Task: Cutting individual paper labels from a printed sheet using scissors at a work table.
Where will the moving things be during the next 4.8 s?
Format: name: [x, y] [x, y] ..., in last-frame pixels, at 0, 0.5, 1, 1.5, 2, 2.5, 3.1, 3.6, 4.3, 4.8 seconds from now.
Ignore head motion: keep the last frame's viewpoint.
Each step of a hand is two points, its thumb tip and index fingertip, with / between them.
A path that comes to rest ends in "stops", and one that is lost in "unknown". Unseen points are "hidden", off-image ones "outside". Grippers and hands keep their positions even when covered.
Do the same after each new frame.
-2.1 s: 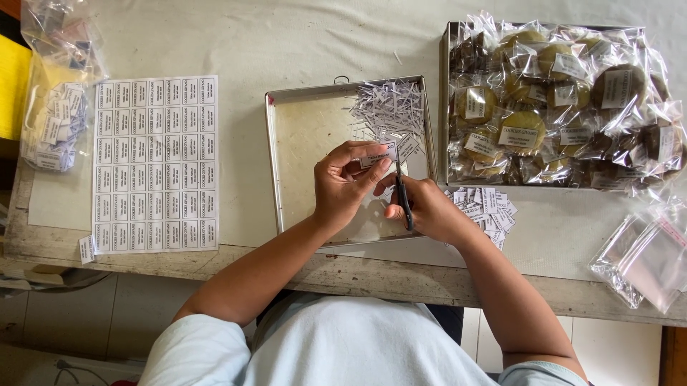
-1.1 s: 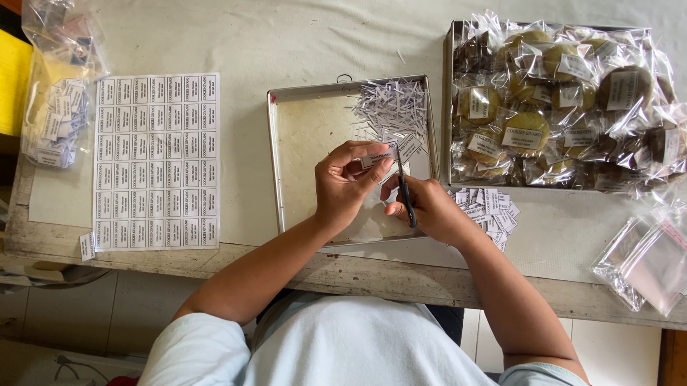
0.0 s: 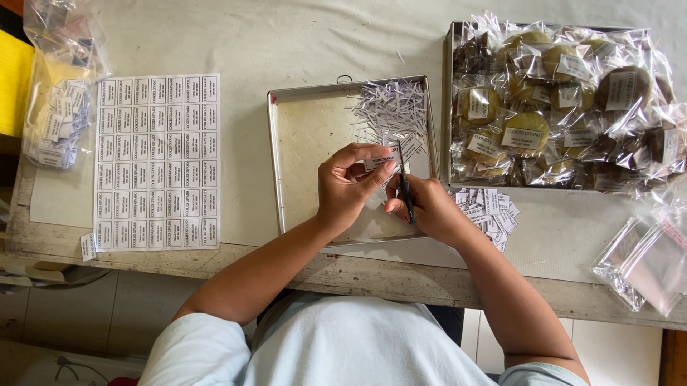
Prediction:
black-handled scissors: [406, 184] [423, 172] [434, 175] [402, 190] [402, 191] [402, 191] [402, 187] [402, 184] [406, 182] [407, 181]
small printed paper label: [382, 159] [382, 161] [395, 153] [384, 142] [385, 144] [386, 145] [384, 144] [384, 144] [391, 150] [393, 152]
left hand: [391, 167]/[387, 153] [392, 167]/[391, 150] [389, 161]/[374, 146] [386, 160]/[382, 143] [390, 163]/[384, 145] [390, 165]/[384, 148] [387, 164]/[382, 146] [387, 165]/[382, 146] [393, 172]/[388, 154] [396, 174]/[393, 155]
right hand: [384, 204]/[391, 201] [394, 190]/[399, 178] [401, 175]/[404, 175] [380, 215]/[384, 193] [384, 214]/[387, 192] [384, 217]/[385, 194] [382, 213]/[386, 199] [380, 211]/[386, 203] [384, 206]/[393, 204] [385, 200]/[397, 203]

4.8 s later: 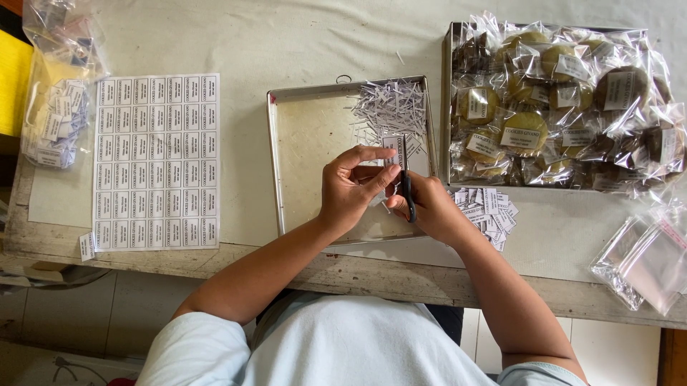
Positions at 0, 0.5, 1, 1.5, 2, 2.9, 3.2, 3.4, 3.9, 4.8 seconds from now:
black-handled scissors: [407, 180] [409, 177] [441, 169] [401, 189] [399, 189] [399, 189] [399, 188] [398, 186] [399, 184] [438, 171]
small printed paper label: [393, 151] [394, 149] [398, 163] [377, 149] [378, 152] [377, 152] [376, 152] [376, 152] [377, 152] [396, 158]
left hand: [396, 173]/[393, 154] [394, 170]/[392, 153] [392, 170]/[399, 165] [384, 160]/[380, 146] [388, 164]/[380, 147] [388, 165]/[380, 151] [387, 164]/[377, 150] [386, 163]/[378, 150] [388, 163]/[378, 150] [393, 166]/[379, 135]
right hand: [385, 199]/[397, 202] [385, 198]/[395, 200] [404, 169]/[409, 171] [380, 216]/[383, 193] [380, 213]/[383, 196] [377, 211]/[381, 196] [379, 211]/[383, 195] [377, 210]/[382, 196] [376, 204]/[381, 197] [402, 170]/[406, 170]

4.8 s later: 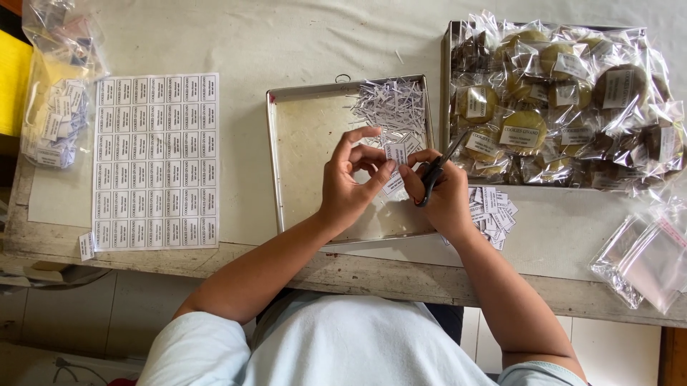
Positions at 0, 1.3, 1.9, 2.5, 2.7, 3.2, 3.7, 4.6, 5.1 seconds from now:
black-handled scissors: [437, 169] [399, 188] [399, 183] [402, 182] [402, 180] [404, 179] [407, 176] [510, 186] [489, 177]
small printed paper label: [395, 157] [380, 145] [380, 144] [386, 149] [385, 148] [389, 150] [390, 150] [482, 204] [482, 204]
left hand: [392, 165]/[378, 134] [386, 161]/[381, 149] [385, 161]/[379, 147] [390, 165]/[386, 151] [390, 164]/[385, 149] [392, 167]/[389, 154] [392, 166]/[390, 151] [393, 194]/[386, 177] [386, 195]/[388, 178]
right hand: [400, 169]/[405, 169] [385, 216]/[387, 195] [380, 209]/[386, 201] [383, 207]/[390, 200] [383, 204]/[392, 201] [384, 201]/[396, 202] [386, 196]/[395, 196] [482, 201]/[481, 196] [626, 71]/[646, 59]

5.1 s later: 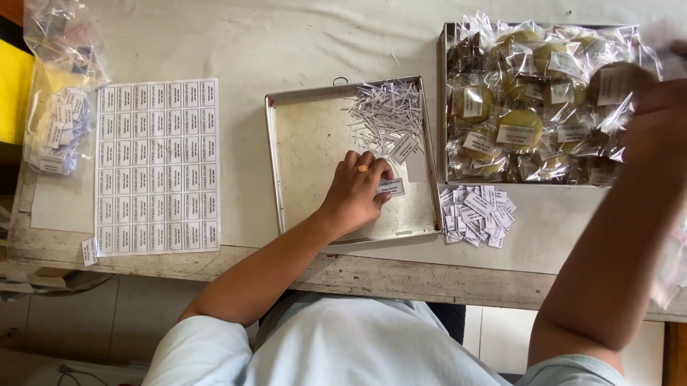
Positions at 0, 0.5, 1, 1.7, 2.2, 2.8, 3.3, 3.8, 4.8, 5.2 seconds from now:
black-handled scissors: [486, 176] [464, 167] [440, 157] [416, 172] [396, 188] [402, 187] [403, 186] [403, 184] [404, 181] [438, 162]
small printed paper label: [390, 187] [393, 177] [383, 146] [378, 149] [370, 153] [373, 155] [372, 155] [373, 155] [376, 160] [388, 169]
left hand: [385, 196]/[387, 178] [389, 187]/[393, 174] [384, 151]/[384, 150] [375, 153]/[374, 152] [381, 156]/[375, 147] [384, 159]/[379, 148] [383, 159]/[377, 147] [383, 160]/[378, 147] [385, 163]/[381, 150] [398, 175]/[388, 135]

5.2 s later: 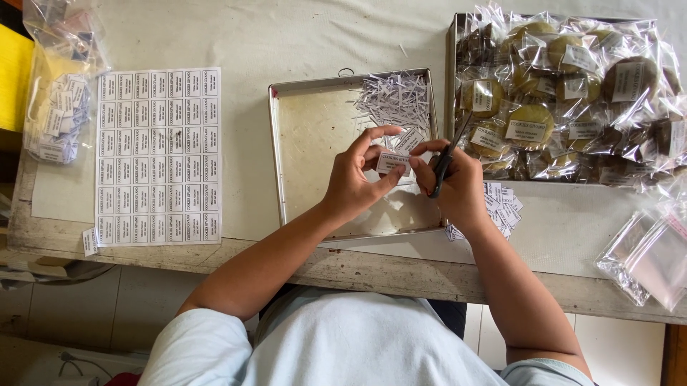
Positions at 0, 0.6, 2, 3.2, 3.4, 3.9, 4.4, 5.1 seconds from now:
black-handled scissors: [445, 158] [404, 184] [406, 182] [408, 178] [408, 176] [410, 174] [413, 173] [417, 174]
small printed paper label: [394, 164] [381, 136] [385, 140] [387, 145] [387, 145] [392, 148] [392, 148] [388, 143]
left hand: [404, 170]/[395, 129] [380, 143]/[382, 134] [392, 156]/[385, 136] [395, 160]/[389, 137] [396, 160]/[390, 137] [399, 165]/[395, 142] [398, 165]/[397, 141] [381, 149]/[379, 144]
right hand: [409, 161]/[412, 158] [383, 208]/[385, 187] [389, 208]/[391, 192] [389, 202]/[394, 195] [390, 200]/[394, 194] [389, 198]/[402, 199] [392, 192]/[403, 194] [389, 197]/[395, 173]

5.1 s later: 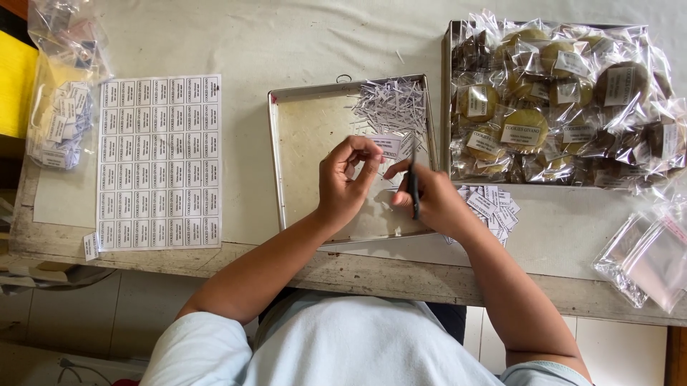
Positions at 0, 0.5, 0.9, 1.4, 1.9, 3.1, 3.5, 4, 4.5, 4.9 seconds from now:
black-handled scissors: [413, 178] [401, 186] [401, 188] [401, 188] [400, 188] [403, 183] [403, 181] [441, 166] [401, 187] [399, 188]
small printed paper label: [384, 147] [378, 148] [378, 149] [377, 151] [376, 151] [379, 154] [379, 154] [391, 164] [382, 140] [384, 143]
left hand: [378, 154]/[376, 149] [387, 160]/[383, 148] [389, 162]/[383, 148] [389, 163]/[382, 148] [386, 162]/[381, 147] [390, 165]/[384, 151] [390, 165]/[384, 150] [398, 177]/[387, 125] [380, 154]/[380, 143] [385, 158]/[382, 145]
right hand: [387, 201]/[392, 177] [381, 211]/[382, 191] [382, 212]/[382, 194] [381, 211]/[382, 195] [381, 211]/[383, 196] [383, 206]/[389, 198] [384, 202]/[392, 202] [401, 165]/[407, 165] [376, 209]/[380, 188] [380, 213]/[382, 191]

